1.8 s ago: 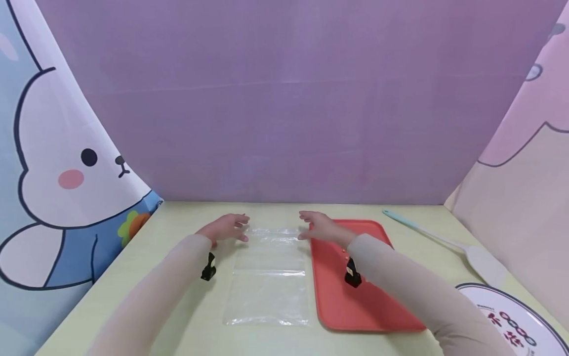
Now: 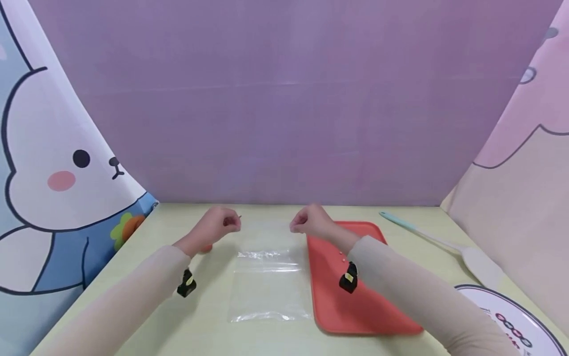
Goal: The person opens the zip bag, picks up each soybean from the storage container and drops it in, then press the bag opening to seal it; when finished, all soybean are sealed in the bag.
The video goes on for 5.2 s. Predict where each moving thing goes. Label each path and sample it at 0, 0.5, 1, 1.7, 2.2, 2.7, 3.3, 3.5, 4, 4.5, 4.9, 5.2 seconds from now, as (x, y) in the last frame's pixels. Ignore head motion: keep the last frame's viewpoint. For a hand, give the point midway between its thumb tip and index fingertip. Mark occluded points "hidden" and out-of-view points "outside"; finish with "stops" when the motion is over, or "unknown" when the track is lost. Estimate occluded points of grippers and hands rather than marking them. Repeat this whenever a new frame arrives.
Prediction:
clear plastic zip bag: (269, 274) (270, 282) (269, 283) (269, 281) (271, 283) (270, 286) (271, 287) (274, 283) (278, 288) (281, 282) stops
left hand: (238, 231) (241, 246) (242, 247) (254, 244) (271, 245) (272, 248) (273, 251) (276, 255) (284, 270) (290, 279) (283, 262) (280, 255)
right hand: (289, 231) (296, 249) (281, 246) (275, 242) (276, 243) (276, 245) (276, 243) (276, 238) (277, 232) (280, 228) (283, 229) (290, 241)

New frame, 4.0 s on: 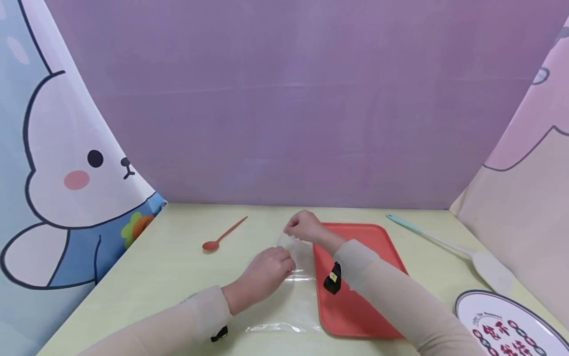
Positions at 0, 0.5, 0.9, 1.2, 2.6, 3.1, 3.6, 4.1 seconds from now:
clear plastic zip bag: (284, 288) (286, 282) (286, 278) (283, 280) (280, 275) stops
left hand: (290, 270) (296, 280) (288, 262) (285, 256) (259, 243) (261, 247) stops
right hand: (283, 232) (286, 229) (288, 230) (296, 242) (302, 238) (315, 229) (353, 231) (355, 245)

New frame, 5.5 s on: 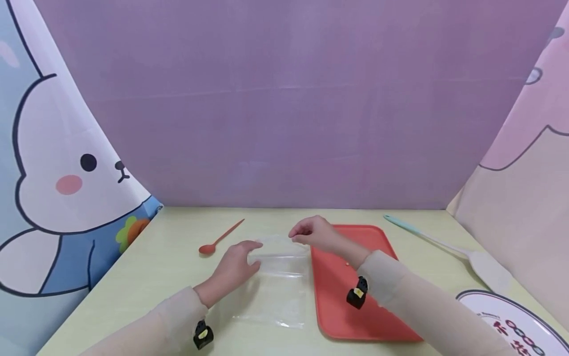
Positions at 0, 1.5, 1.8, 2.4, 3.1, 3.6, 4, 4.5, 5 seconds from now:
soybean: (346, 247) (346, 247) (345, 247) (343, 234) (311, 232) (290, 238) (286, 240) hidden hidden
right hand: (290, 239) (341, 240) (344, 247) (341, 235) (308, 234) (289, 239) (285, 242) (284, 242) (296, 236)

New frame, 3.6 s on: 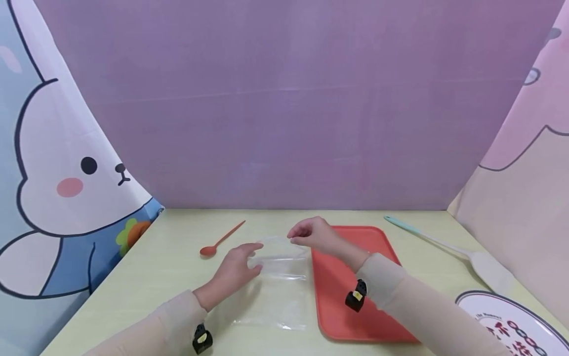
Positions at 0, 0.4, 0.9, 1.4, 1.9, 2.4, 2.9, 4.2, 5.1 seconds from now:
soybean: hidden hidden hidden hidden hidden (360, 250) (360, 251) (336, 238) (291, 239)
right hand: (288, 241) (285, 243) (283, 243) (295, 237) (323, 238) (346, 245) (357, 251) (335, 237) (290, 240)

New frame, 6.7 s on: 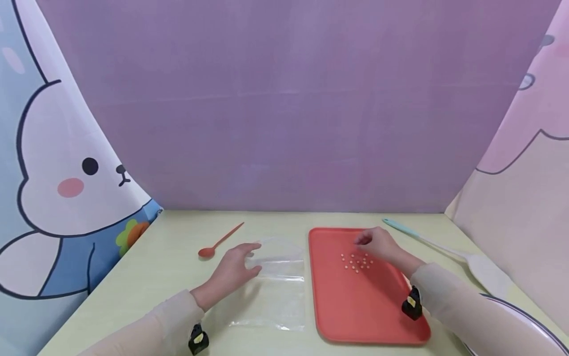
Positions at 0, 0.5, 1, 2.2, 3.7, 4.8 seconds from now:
soybean: (366, 254) (366, 254) (365, 256) (313, 234) hidden hidden
soybean: hidden hidden (378, 267) hidden (397, 338) (397, 338)
right hand: (355, 247) (365, 256) (364, 255) (312, 234) (322, 234) (356, 254)

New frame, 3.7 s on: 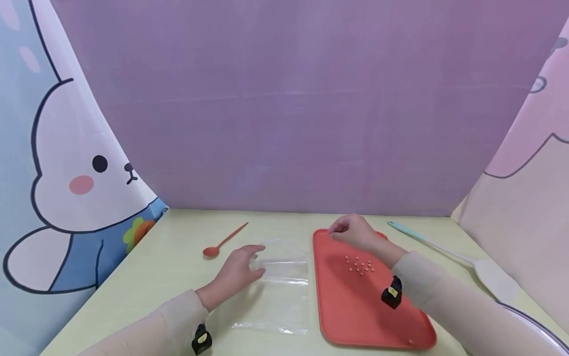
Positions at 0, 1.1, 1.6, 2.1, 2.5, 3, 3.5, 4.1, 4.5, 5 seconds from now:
soybean: (357, 258) (357, 258) (358, 258) (351, 240) (330, 235) (303, 236) (285, 239) hidden hidden hidden
right hand: (328, 236) (361, 256) (356, 256) (349, 241) (328, 236) (301, 236) (283, 241) (296, 241) (316, 245) (338, 249)

